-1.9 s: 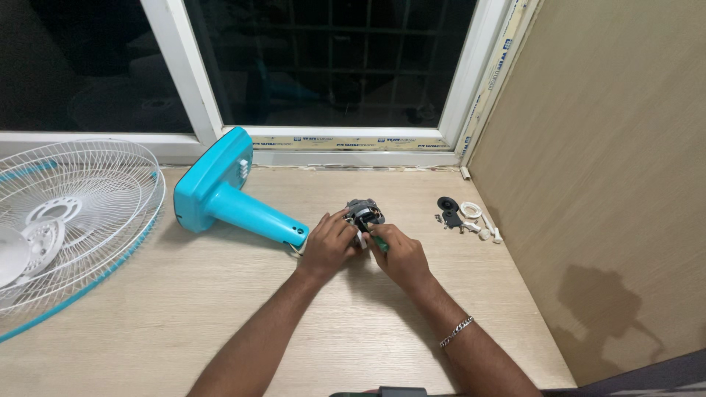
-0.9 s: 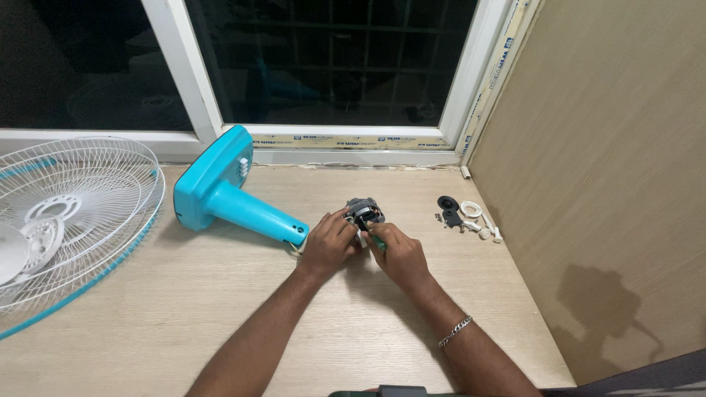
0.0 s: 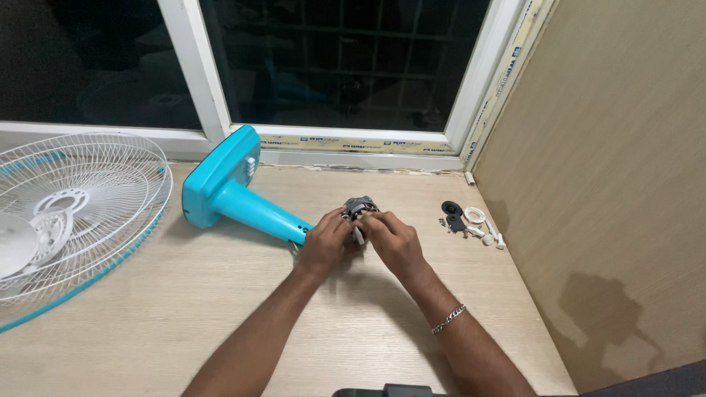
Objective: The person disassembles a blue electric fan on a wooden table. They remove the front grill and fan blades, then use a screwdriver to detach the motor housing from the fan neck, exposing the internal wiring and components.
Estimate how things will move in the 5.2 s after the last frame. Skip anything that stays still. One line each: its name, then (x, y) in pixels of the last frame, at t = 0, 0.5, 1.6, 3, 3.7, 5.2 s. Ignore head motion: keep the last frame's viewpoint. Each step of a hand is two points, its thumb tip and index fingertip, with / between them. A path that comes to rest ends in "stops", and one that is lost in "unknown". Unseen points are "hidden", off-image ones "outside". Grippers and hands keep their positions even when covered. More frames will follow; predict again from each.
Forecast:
right hand: (361, 225)/(365, 218) (360, 227)/(359, 217) (357, 235)/(350, 225) (361, 239)/(360, 231) (356, 221)/(356, 212) (365, 231)/(365, 222)

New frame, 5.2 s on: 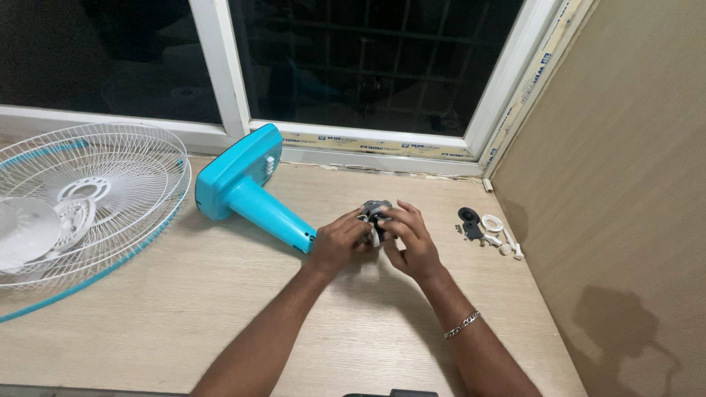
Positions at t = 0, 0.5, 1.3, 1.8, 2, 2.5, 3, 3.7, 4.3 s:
green-handled screwdriver: (382, 219) (387, 221) (400, 222) (394, 225) (390, 228) (383, 229) (386, 229) (396, 224) (398, 224)
right hand: (384, 234)/(386, 225) (378, 237)/(380, 226) (380, 232)/(388, 217) (375, 243)/(386, 222) (373, 240)/(380, 223) (371, 246)/(378, 225) (372, 244)/(378, 222) (382, 241)/(387, 225) (385, 237)/(390, 226)

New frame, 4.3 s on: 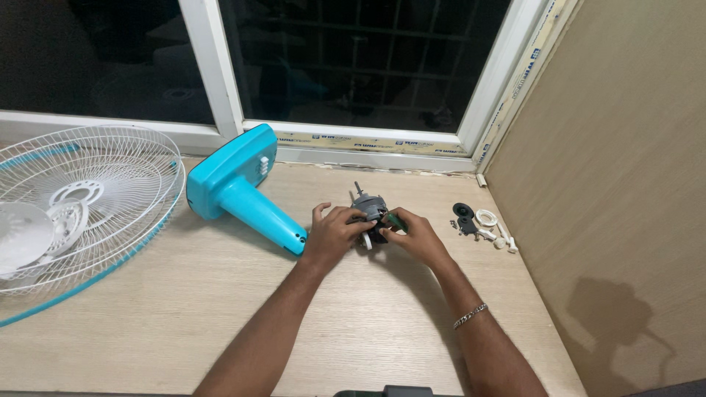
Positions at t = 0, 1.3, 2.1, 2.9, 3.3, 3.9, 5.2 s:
green-handled screwdriver: (393, 221) (393, 223) (392, 222) (398, 219) (411, 220) (474, 219) (487, 217)
small metal screw: hidden hidden hidden (380, 221) (393, 220) hidden (466, 225)
left hand: (361, 234)/(371, 225) (361, 232)/(369, 222) (366, 235)/(373, 221) (366, 228)/(363, 218) (383, 228)/(392, 220) (408, 215)/(402, 212) (396, 219)/(392, 214)
right hand: (380, 234)/(385, 222) (375, 239)/(382, 228) (376, 239)/(381, 227) (382, 226)/(387, 217) (395, 226)/(391, 218) (460, 224)/(462, 218) (471, 222)/(485, 216)

